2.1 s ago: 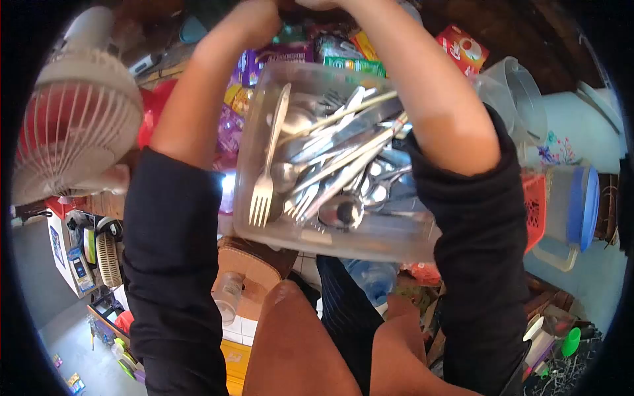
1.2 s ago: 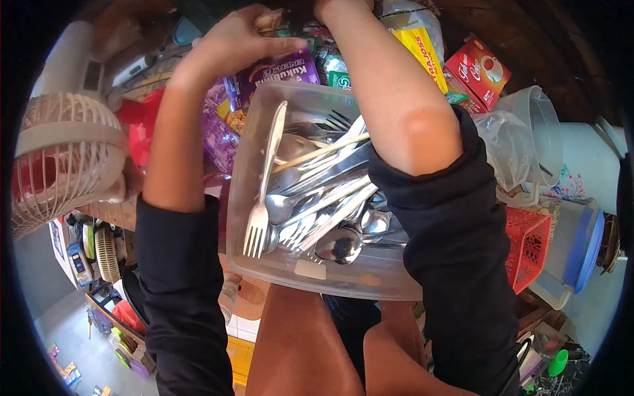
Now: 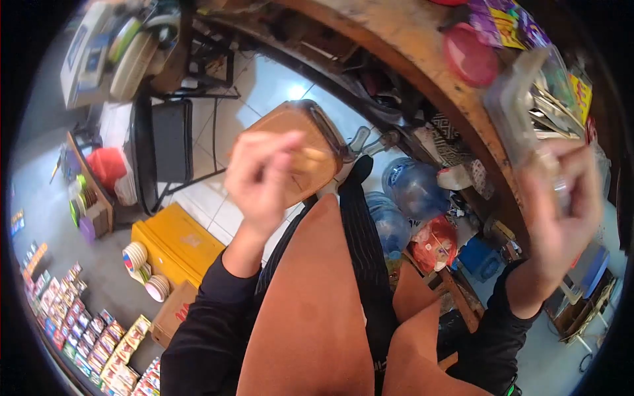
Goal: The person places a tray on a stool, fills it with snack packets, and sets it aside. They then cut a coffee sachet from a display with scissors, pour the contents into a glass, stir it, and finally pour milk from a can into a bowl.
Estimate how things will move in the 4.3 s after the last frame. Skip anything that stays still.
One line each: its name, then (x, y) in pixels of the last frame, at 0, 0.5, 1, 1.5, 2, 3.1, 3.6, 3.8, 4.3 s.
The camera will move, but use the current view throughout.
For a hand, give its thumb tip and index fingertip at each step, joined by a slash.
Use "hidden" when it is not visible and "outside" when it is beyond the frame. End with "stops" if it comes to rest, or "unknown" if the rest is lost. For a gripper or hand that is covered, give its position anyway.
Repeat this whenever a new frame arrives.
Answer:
small clear snack packet: (309, 158) (252, 183) hidden hidden hidden hidden hidden hidden hidden
small clear snack packet: (551, 178) (271, 182) hidden hidden hidden hidden hidden hidden hidden
left hand: (287, 155)/(293, 137) (246, 184)/(245, 178) (257, 186)/(257, 177) (380, 141)/(399, 134) unknown
right hand: (528, 160)/(553, 170) (268, 183)/(280, 188) (270, 193)/(273, 177) (542, 178)/(554, 161) (601, 124)/(600, 122) (585, 79)/(581, 78) unknown

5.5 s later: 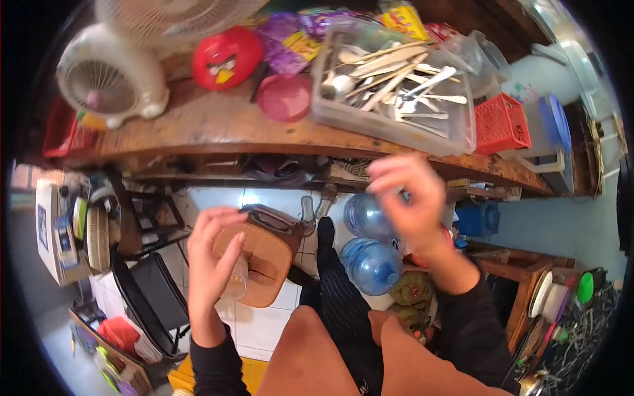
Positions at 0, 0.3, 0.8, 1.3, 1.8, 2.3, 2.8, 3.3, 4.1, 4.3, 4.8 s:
small clear snack packet: hidden hidden hidden hidden hidden hidden hidden hidden hidden outside (295, 145)
left hand: (242, 237)/(244, 219) (372, 35)/(385, 36) outside outside (396, 0)/(389, 5) outside (401, 4)/(391, 7) outside outside outside (269, 167)/(264, 167)
right hand: (384, 187)/(376, 185) (439, 6)/(434, 5) (411, 4)/(413, 4) (404, 5)/(405, 3) (397, 3)/(397, 4) outside (414, 5)/(412, 7) (407, 1)/(408, 4) outside outside (446, 16)/(438, 18)

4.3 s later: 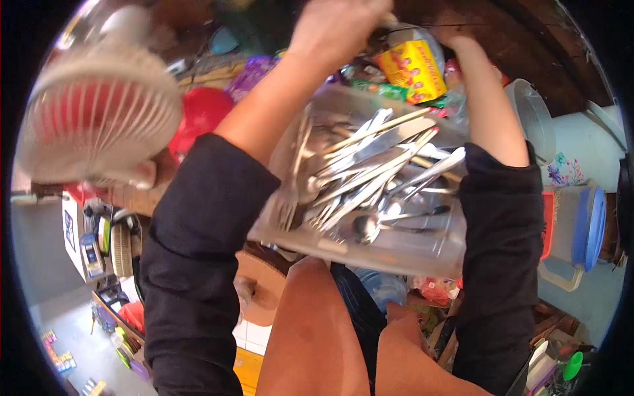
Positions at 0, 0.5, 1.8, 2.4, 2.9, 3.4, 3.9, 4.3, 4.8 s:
clear plastic jar: (244, 293) hidden (231, 312) (225, 333) (232, 342) (213, 354) (214, 349) (223, 330) (245, 357)
pink jar lid: hidden (251, 188) (251, 188) (256, 199) (228, 342) (206, 350) (207, 342) (189, 348) (216, 365)
small clear snack packet: (387, 19) (225, 308) hidden hidden hidden hidden hidden hidden hidden
left hand: (378, 15)/(373, 11) (216, 307)/(209, 312) (249, 320)/(222, 304) (244, 348)/(207, 319) (250, 355)/(220, 326) (224, 367)/(202, 325) (225, 368)/(179, 327) (209, 356)/(178, 323) (231, 371)/(234, 363)
right hand: (432, 13)/(436, 12) (478, 45)/(467, 46) (250, 324)/(242, 315) (256, 232)/(246, 217) (231, 337)/(224, 320) (218, 366)/(198, 338) (233, 358)/(219, 318) (230, 343)/(215, 313) (254, 369)/(238, 331)

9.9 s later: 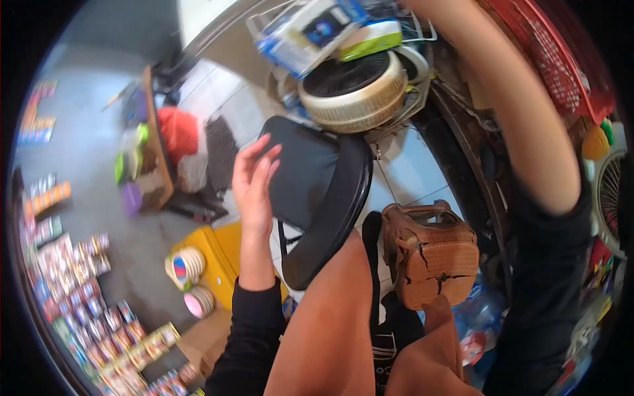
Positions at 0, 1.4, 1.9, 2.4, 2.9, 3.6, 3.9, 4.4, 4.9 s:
black scissors: hidden (192, 380) (158, 364) (170, 363) (174, 380) (192, 392) outside outside (196, 392)

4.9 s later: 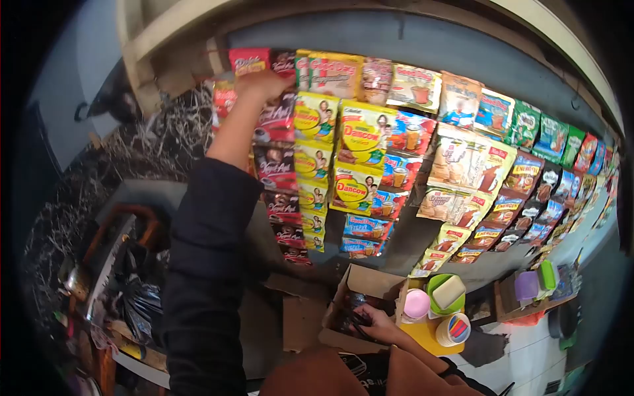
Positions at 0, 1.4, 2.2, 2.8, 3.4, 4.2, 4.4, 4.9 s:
black scissors: (356, 317) (329, 161) (366, 281) (361, 269) (358, 286) (339, 280) (340, 278) (345, 259)
strip of red Kapal Api coffee sachets: (283, 67) (296, 147) (310, 178) (321, 173) (335, 175) (336, 179) (333, 180) hidden
single red coffee sachet: hidden hidden (307, 270) (308, 271) (314, 283) (314, 294) (316, 291) (331, 273)
left hand: (294, 81)/(275, 96) (279, 155)/(276, 151) (305, 251)/(303, 234) (310, 260)/(301, 227) (320, 277)/(310, 232) (322, 282)/(323, 253) (325, 279)/(321, 249) (334, 258)/(335, 234)
right hand: (350, 329)/(353, 315) (293, 169)/(313, 152) (355, 298)/(370, 273) (350, 290)/(373, 256) (350, 305)/(367, 271) (333, 301)/(355, 274) (335, 299)/(352, 271) (335, 267)/(345, 252)

